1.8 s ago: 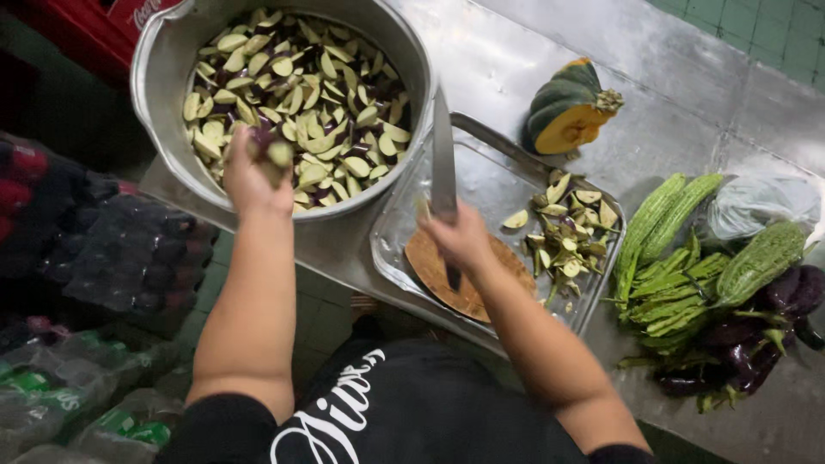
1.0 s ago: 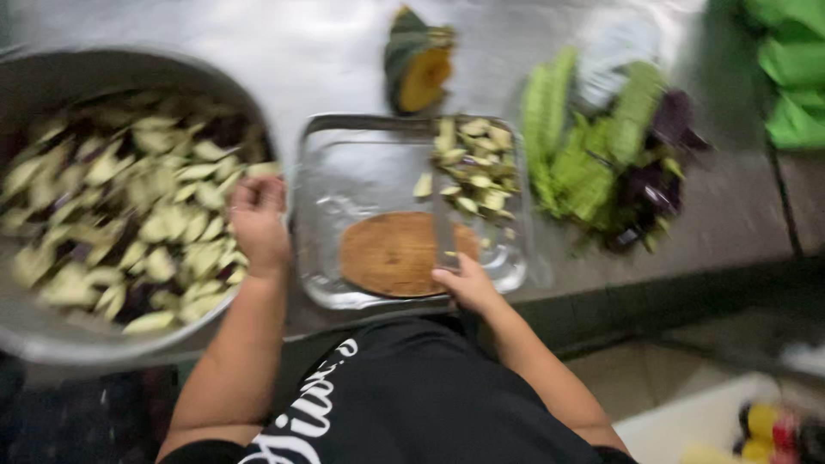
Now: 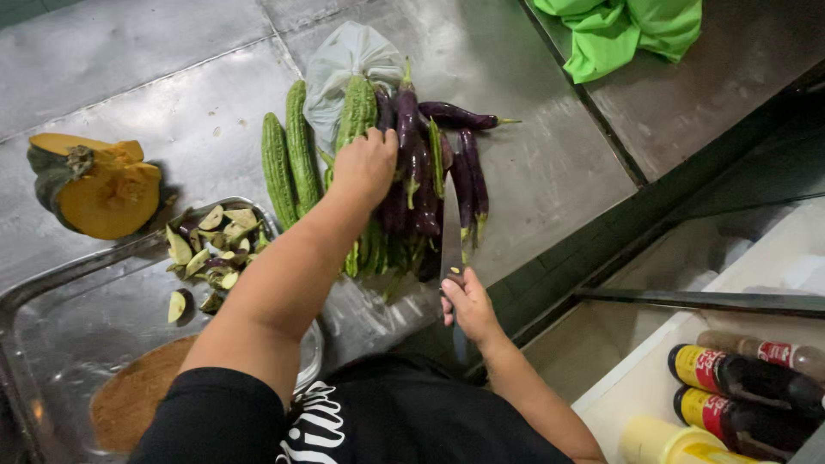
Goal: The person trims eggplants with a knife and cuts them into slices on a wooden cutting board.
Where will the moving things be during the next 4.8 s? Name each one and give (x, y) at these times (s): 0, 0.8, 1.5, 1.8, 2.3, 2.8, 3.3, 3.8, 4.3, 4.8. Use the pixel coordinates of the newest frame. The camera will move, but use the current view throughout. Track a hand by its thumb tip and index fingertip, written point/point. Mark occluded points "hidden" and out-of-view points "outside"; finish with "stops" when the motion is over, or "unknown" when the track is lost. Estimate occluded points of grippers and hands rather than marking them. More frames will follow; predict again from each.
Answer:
kitchen knife with black handle: (452, 255) (246, 297) (106, 394) (132, 385) (202, 350) (70, 328) (36, 364) (57, 348) (52, 359) (48, 362)
long purple eggplant: (384, 119) (182, 374) outside outside (65, 411) (47, 419) outside (41, 439) (52, 411) (58, 384)
left hand: (385, 153)/(389, 131) (138, 395)/(140, 366) outside outside (53, 442)/(50, 406) (38, 458)/(33, 422) outside (49, 456)/(73, 403) (53, 438)/(71, 394) (55, 413)/(75, 372)
right hand: (447, 282)/(449, 284) (249, 333)/(251, 310) (124, 424)/(175, 440) (139, 393)/(176, 419) (177, 340)/(221, 355) (90, 366)/(127, 340) (52, 443)/(104, 365) (69, 438)/(130, 357) (66, 425)/(122, 349) (69, 420)/(121, 365)

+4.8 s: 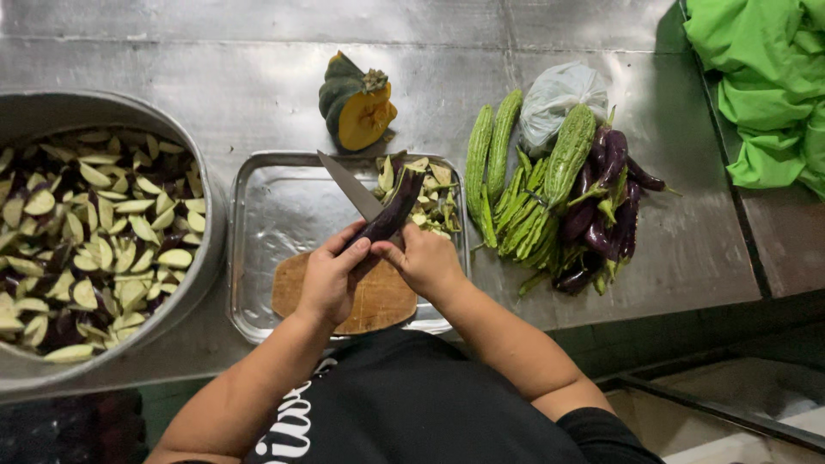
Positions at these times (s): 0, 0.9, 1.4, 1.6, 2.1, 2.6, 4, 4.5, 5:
kitchen knife with black handle: (370, 208) (331, 233) (324, 227) (333, 232) (331, 231) (380, 254) (384, 292) (378, 294) (378, 298)
long purple eggplant: (387, 222) (383, 209) (366, 215) (369, 218) (362, 232) (355, 243) (307, 276) stops
left hand: (362, 243)/(368, 225) (362, 232)/(364, 214) (333, 234)/(337, 216) (318, 234)/(342, 216) (312, 230)/(352, 218) (320, 250)/(334, 243) (325, 286)/(335, 279) stops
right hand: (372, 251)/(398, 234) (353, 269)/(373, 265) (340, 265)/(362, 256) (344, 267)/(359, 261) (343, 253)/(359, 269) (377, 257)/(385, 267) (408, 308)/(405, 300) (412, 312)/(409, 303) (406, 317)/(403, 308)

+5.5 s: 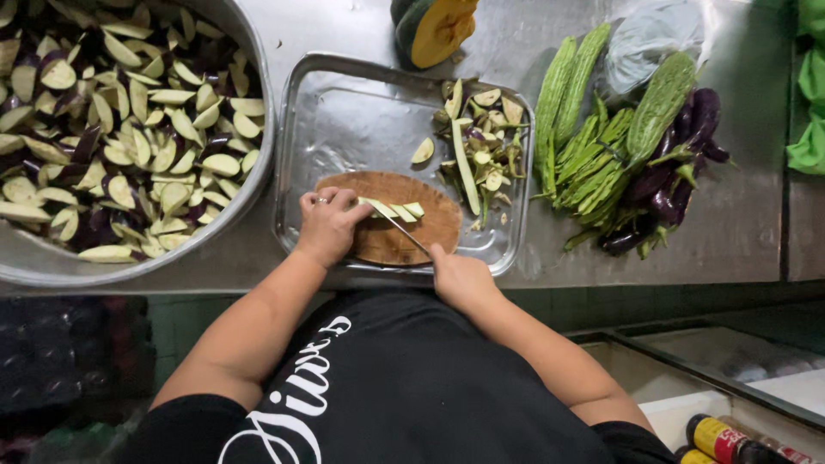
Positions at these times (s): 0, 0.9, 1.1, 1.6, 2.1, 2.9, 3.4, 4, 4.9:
kitchen knife with black handle: (411, 238) (413, 240) (410, 244) (412, 242) (397, 235) (405, 242) (402, 243) (390, 236) (439, 223)
long purple eggplant: (363, 206) (372, 209) (373, 210) (373, 208) (377, 208) (381, 210) (383, 208) (382, 207) (392, 205)
left hand: (354, 215)/(370, 209) (364, 221)/(374, 216) (366, 222)/(377, 215) (354, 216)/(369, 209) (359, 214)/(368, 210) (355, 215)/(365, 211) (350, 213)/(357, 204) (344, 209)/(350, 206) (406, 244)/(400, 187)
right hand: (440, 267)/(439, 257) (434, 271)/(442, 264) (431, 271)/(436, 266) (430, 273)/(439, 264) (412, 257)/(416, 251) (424, 271)/(435, 266) (422, 267)/(429, 264) (407, 253)/(410, 251) (451, 251)/(459, 242)

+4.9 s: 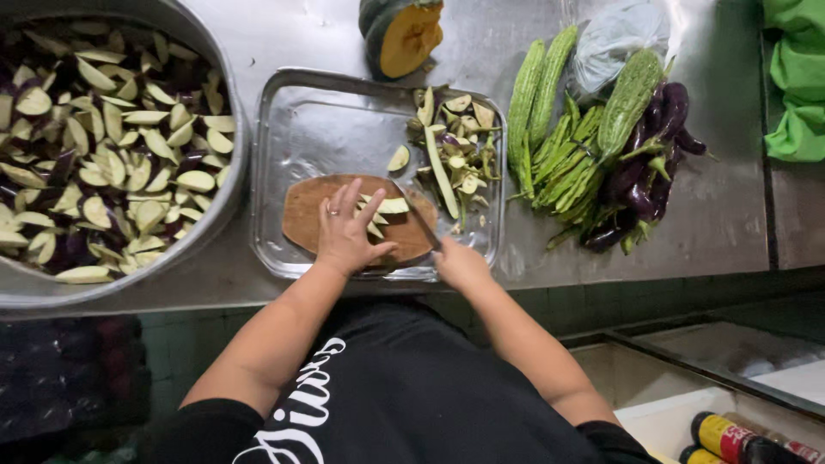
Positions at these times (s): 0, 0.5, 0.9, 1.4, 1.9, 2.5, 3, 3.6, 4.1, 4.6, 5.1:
kitchen knife with black handle: (424, 226) (426, 241) (407, 250) (367, 230) (173, 146) (387, 206) (473, 263) (405, 234) (397, 236) (421, 252) (385, 236)
long purple eggplant: (375, 210) (381, 209) (379, 211) (347, 198) (97, 105) hidden hidden hidden hidden hidden hidden
lengthwise eggplant half: (440, 173) (440, 173) (440, 173) (440, 173) (440, 173) (440, 173) (435, 159) (331, 209) (335, 211) (345, 219) (346, 215)
left hand: (392, 248)/(382, 191) (399, 223)/(393, 201) (393, 219)/(382, 200) (362, 191)/(347, 190) (113, 102)/(91, 97) (303, 159)/(305, 158) (441, 194)/(443, 193) (350, 225)/(359, 213) (355, 223)/(364, 217) (360, 227)/(361, 226) (361, 228)/(361, 222)
right hand: (438, 253)/(446, 243) (425, 262)/(421, 252) (407, 269)/(402, 260) (364, 254)/(360, 252) (174, 181)/(178, 163) (376, 226)/(383, 204) (457, 287)/(462, 272) (427, 261)/(428, 249) (425, 256)/(418, 244) (442, 277)/(445, 267) (412, 254)/(406, 245)

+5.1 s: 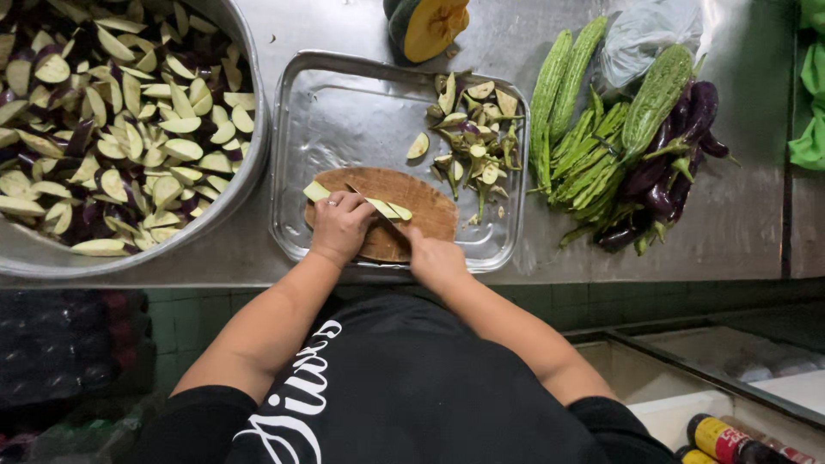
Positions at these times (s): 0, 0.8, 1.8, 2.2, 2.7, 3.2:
kitchen knife with black handle: (394, 227) (407, 236) (398, 227) (414, 238) (401, 236) (400, 238)
lengthwise eggplant half: (357, 204) (367, 198) (380, 204) (388, 206) (390, 210) (394, 209)
right hand: (421, 247)/(416, 237) (428, 254)/(427, 242) (419, 248)/(423, 243) (431, 265)/(440, 259) (417, 262)/(428, 256) (417, 258)/(423, 256)

